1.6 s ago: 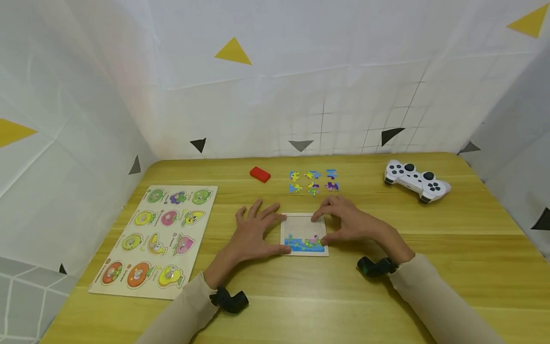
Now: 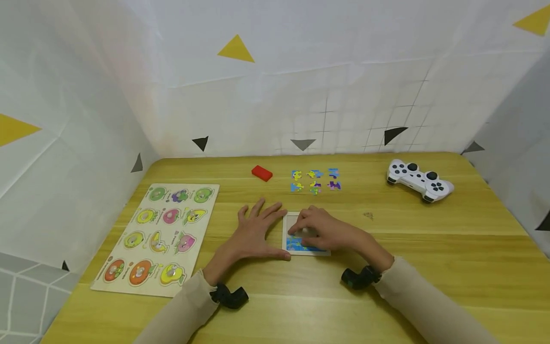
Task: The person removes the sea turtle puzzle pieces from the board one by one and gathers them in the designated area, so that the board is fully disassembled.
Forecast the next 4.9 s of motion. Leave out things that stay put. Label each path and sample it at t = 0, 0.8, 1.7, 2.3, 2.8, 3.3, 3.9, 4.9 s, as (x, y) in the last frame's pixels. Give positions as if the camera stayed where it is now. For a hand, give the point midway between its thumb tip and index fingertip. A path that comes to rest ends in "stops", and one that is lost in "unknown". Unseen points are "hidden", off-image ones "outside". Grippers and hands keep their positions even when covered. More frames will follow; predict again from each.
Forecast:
blue puzzle piece: (293, 244) (293, 244) (294, 243) (294, 244) (294, 242) (300, 221) (301, 207) (298, 205)
right hand: (301, 240) (302, 240) (301, 242) (297, 248) (297, 245) (305, 220) (306, 208) (303, 205)

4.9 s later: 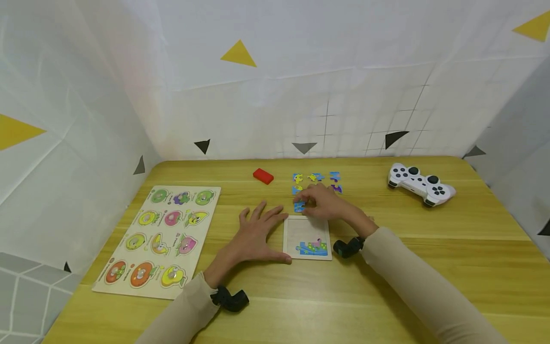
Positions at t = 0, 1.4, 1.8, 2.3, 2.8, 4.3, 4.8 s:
right hand: (304, 208) (302, 209) (302, 208) (307, 206) (313, 214) (311, 245) (311, 246)

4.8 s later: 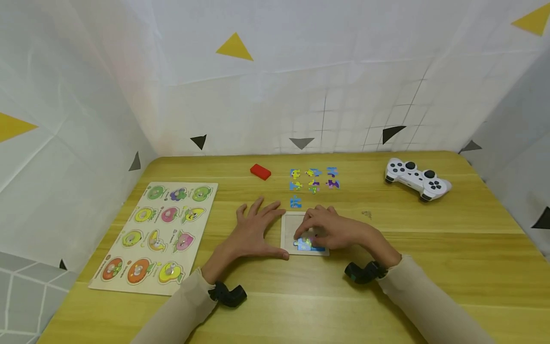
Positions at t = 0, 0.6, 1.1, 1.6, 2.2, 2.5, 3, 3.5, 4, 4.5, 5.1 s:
blue and green puzzle piece: (304, 244) (303, 244) (303, 243) (303, 244) (303, 241) (304, 238) (306, 232) (309, 223) (313, 215) (315, 209) (316, 203)
right hand: (309, 241) (308, 247) (307, 248) (307, 247) (307, 242) (307, 240) (309, 234) (314, 223) (318, 215) (320, 210) (321, 204)

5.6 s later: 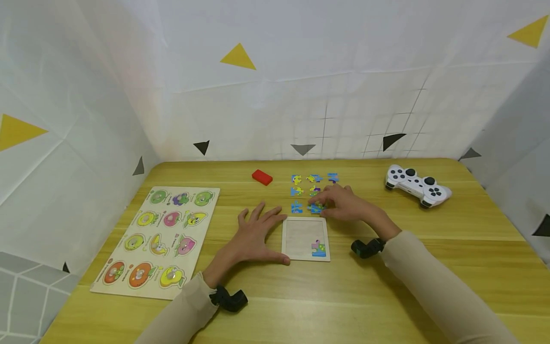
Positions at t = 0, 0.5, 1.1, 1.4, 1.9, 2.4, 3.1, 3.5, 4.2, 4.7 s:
right hand: (320, 210) (319, 210) (319, 210) (319, 210) (319, 210) (319, 208) (322, 214) (321, 224) (318, 242) (319, 249)

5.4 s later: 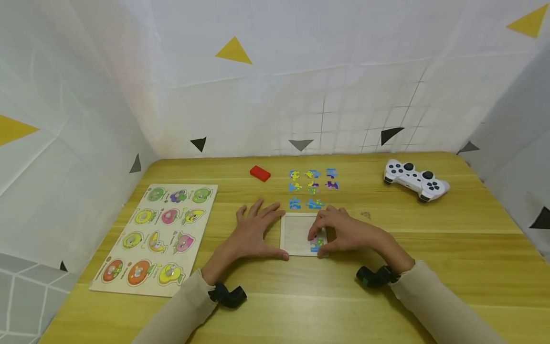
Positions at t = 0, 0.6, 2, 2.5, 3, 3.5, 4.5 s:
blue, green and pink puzzle piece: (317, 245) (317, 245) (316, 244) (318, 238) (330, 218) (339, 207) hidden
right hand: (319, 248) (320, 249) (319, 249) (321, 242) (333, 221) (343, 210) unknown

